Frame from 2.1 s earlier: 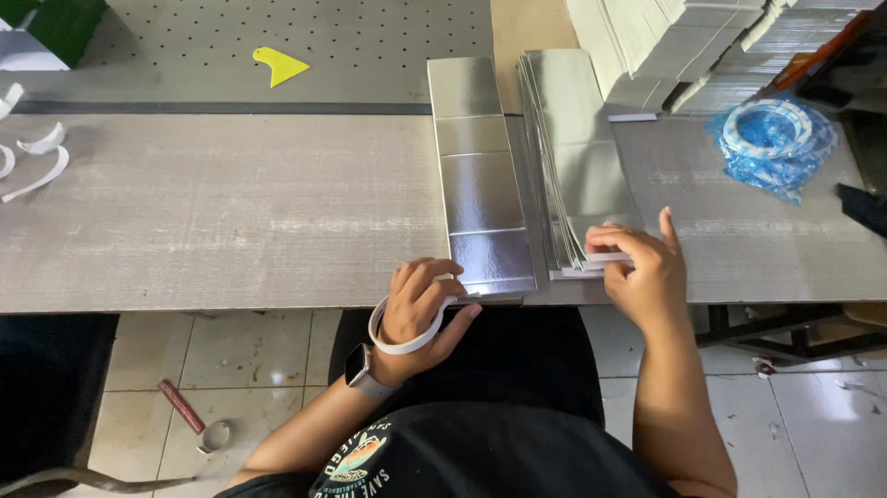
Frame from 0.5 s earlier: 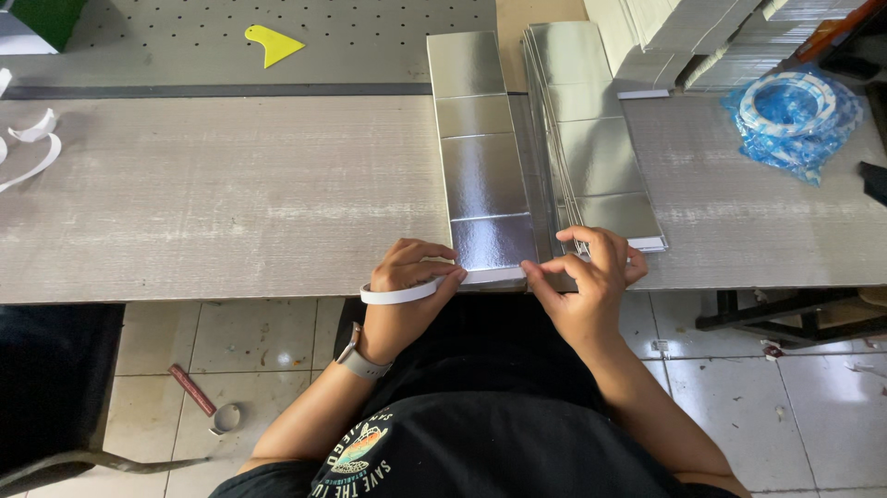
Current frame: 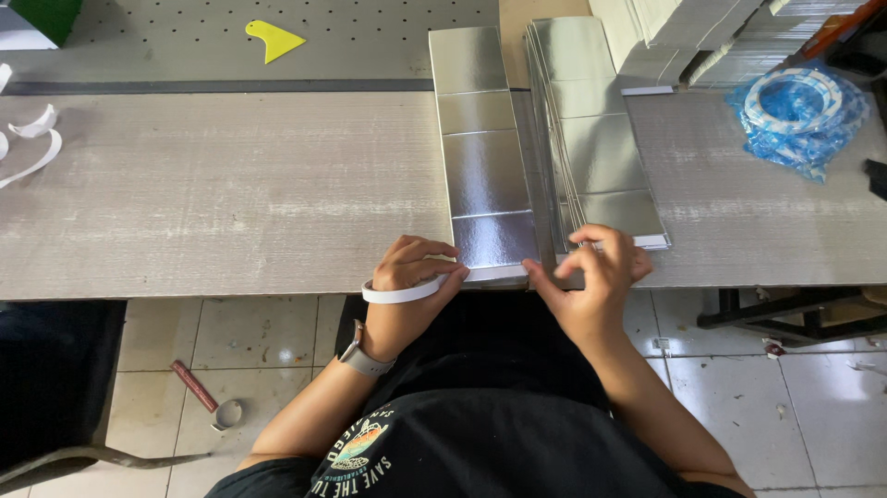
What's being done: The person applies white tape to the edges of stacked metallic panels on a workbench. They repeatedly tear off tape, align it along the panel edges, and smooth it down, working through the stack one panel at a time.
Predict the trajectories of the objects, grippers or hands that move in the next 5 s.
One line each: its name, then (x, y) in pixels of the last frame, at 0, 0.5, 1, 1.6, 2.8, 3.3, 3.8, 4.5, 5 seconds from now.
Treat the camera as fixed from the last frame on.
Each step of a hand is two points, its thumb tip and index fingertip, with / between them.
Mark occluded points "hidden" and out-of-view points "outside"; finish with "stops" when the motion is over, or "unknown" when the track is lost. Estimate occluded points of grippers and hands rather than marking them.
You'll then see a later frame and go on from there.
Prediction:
white tape roll: (402, 286) (402, 287) (401, 287) (394, 313) (389, 319) (388, 321) (391, 320) (385, 314) (416, 313)
silver creased panel: (481, 148) (481, 148) (481, 148) (481, 148) (481, 148) (481, 148) (479, 151) (564, 120) (589, 126)
left hand: (464, 270)/(460, 268) (467, 268)/(461, 269) (461, 275)/(460, 263) (453, 273)/(442, 281) (445, 288)/(451, 280) (437, 289)/(444, 278) (442, 289)/(443, 273) (439, 280)/(436, 266) (486, 299)/(486, 276)
right hand: (528, 260)/(565, 281) (538, 258)/(567, 260) (465, 268)/(453, 227) (466, 269)/(447, 225) (478, 264)/(461, 224) (482, 265)/(463, 227) (471, 282)/(458, 229) (569, 214)/(564, 231) (526, 273)/(523, 263)

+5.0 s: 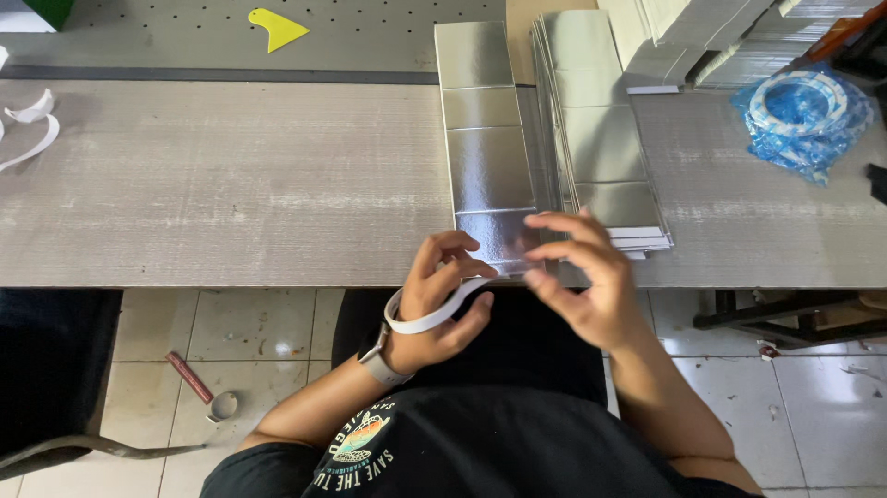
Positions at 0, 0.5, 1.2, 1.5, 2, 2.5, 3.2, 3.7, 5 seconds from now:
white tape roll: (421, 307) (405, 280) (399, 282) (400, 282) (398, 285) (399, 284) (392, 303) (342, 321) (433, 315)
left hand: (492, 295)/(493, 272) (472, 275)/(465, 243) (469, 265)/(461, 264) (469, 265)/(459, 265) (469, 268)/(459, 269) (470, 270)/(460, 271) (453, 269)/(443, 276) (405, 279)/(400, 284) (515, 317)/(504, 293)
right hand: (532, 270)/(529, 259) (542, 254)/(549, 268) (527, 257)/(552, 275) (527, 255)/(551, 274) (529, 259)/(566, 284) (496, 264)/(514, 234) (466, 262)/(439, 217) (473, 258)/(461, 213) (527, 300)/(528, 288)

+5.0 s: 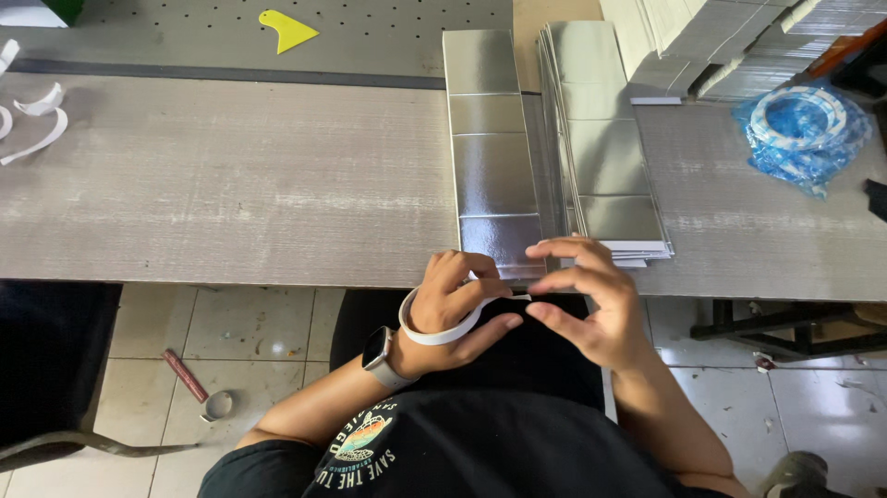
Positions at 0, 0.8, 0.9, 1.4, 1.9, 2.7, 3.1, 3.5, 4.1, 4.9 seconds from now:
white tape roll: (438, 315) (414, 278) (411, 283) (400, 280) (401, 281) (401, 281) (403, 304) (401, 310) (367, 309) (408, 308)
silver creased panel: (491, 152) (491, 152) (491, 152) (491, 152) (491, 152) (491, 152) (491, 152) (491, 152) (491, 152) (503, 125)
left hand: (519, 320)/(509, 296) (479, 270)/(473, 257) (474, 270)/(470, 262) (465, 267)/(461, 267) (465, 265)/(461, 266) (462, 266)/(453, 272) (458, 272)/(448, 279) (457, 276)/(449, 282) (431, 283)/(413, 274) (485, 291)/(466, 285)
right hand: (531, 303)/(533, 291) (555, 256)/(567, 272) (550, 257)/(565, 275) (537, 263)/(555, 280) (536, 262)/(553, 279) (475, 264)/(471, 219) (469, 266)/(446, 218) (467, 264)/(445, 214) (451, 291)/(463, 220) (551, 227)/(542, 223)

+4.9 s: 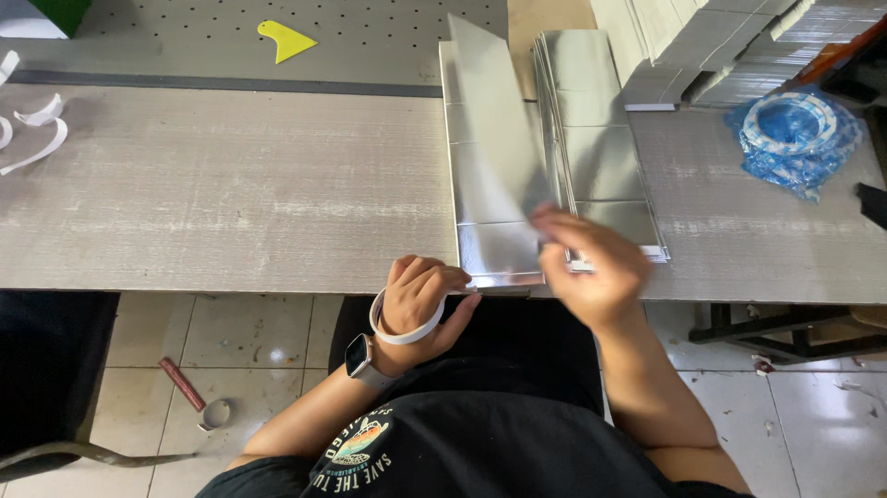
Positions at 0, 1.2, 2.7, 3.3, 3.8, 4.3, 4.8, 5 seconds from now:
white tape roll: (406, 314) (426, 298) (405, 288) (405, 290) (406, 292) (402, 289) (395, 315) (396, 320)
silver creased panel: (499, 131) (602, 141) stops
left hand: (482, 296)/(463, 290) (496, 303)/(485, 250) (471, 277)/(465, 273) (470, 276)/(466, 272) (470, 278)/(467, 276) (465, 276)/(458, 272) (453, 282)/(446, 288) (457, 287)/(448, 292)
right hand: (547, 231)/(538, 228) (538, 273)/(541, 280) (531, 268)/(550, 281) (541, 264)/(578, 276) (531, 268)/(553, 253) (471, 278)/(459, 225) stops

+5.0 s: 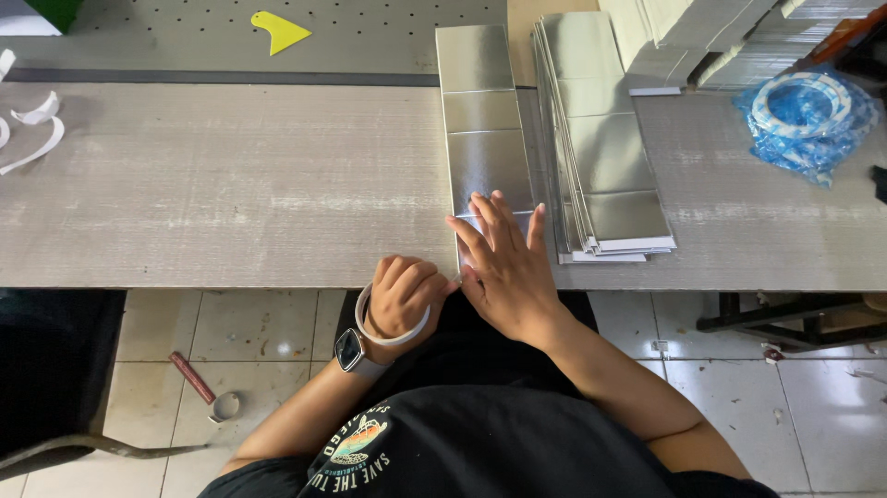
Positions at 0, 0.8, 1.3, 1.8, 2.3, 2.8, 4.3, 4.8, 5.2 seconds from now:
white tape roll: (392, 315) (405, 320) (406, 315) (424, 304) (419, 294) (404, 286) stops
silver creased panel: (486, 149) (487, 152) (588, 130) (603, 131) stops
left hand: (454, 280)/(445, 286) (470, 297)/(461, 290) (479, 289)/(467, 285) (503, 293)/(490, 278) (488, 284)/(478, 243) (470, 269)/(465, 267) (470, 270)/(463, 271) (469, 270)/(462, 273) (463, 269)/(457, 270)
right hand: (466, 269)/(449, 216) (483, 295)/(480, 236) (604, 202)/(596, 208) (589, 253)/(568, 242) (542, 264)/(548, 274) (530, 258)/(553, 277) (534, 261)/(578, 281) (530, 262)/(548, 252) (467, 267)/(449, 220)

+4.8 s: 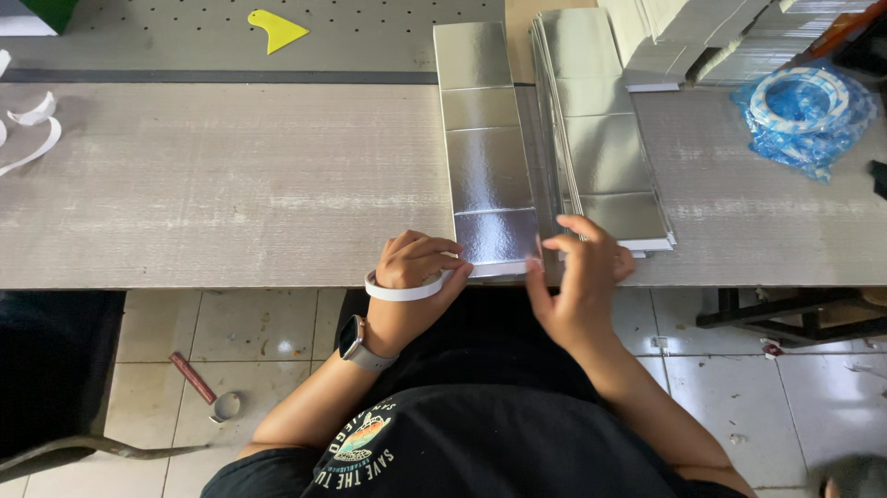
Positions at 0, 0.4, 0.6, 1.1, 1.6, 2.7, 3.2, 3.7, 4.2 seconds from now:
white tape roll: (405, 285) (403, 284) (396, 288) (367, 317) (391, 317) (416, 317) (431, 311) (411, 283) (409, 280)
silver creased panel: (485, 147) (485, 147) (485, 147) (485, 147) (482, 147) (594, 132) (602, 128) stops
left hand: (469, 268)/(462, 270) (463, 266)/(456, 267) (456, 267)/(445, 271) (431, 284)/(421, 286) (471, 302)/(456, 296) (494, 302)/(478, 296) (507, 308)/(499, 283) (478, 277)/(470, 258) (471, 264)/(467, 265)
right hand: (530, 260)/(547, 249) (466, 264)/(448, 218) (466, 266)/(444, 216) (468, 263)/(442, 213) (480, 275)/(479, 211) (631, 228)/(613, 238) (507, 283)/(514, 286) (537, 261)/(550, 278) (533, 259)/(550, 275)

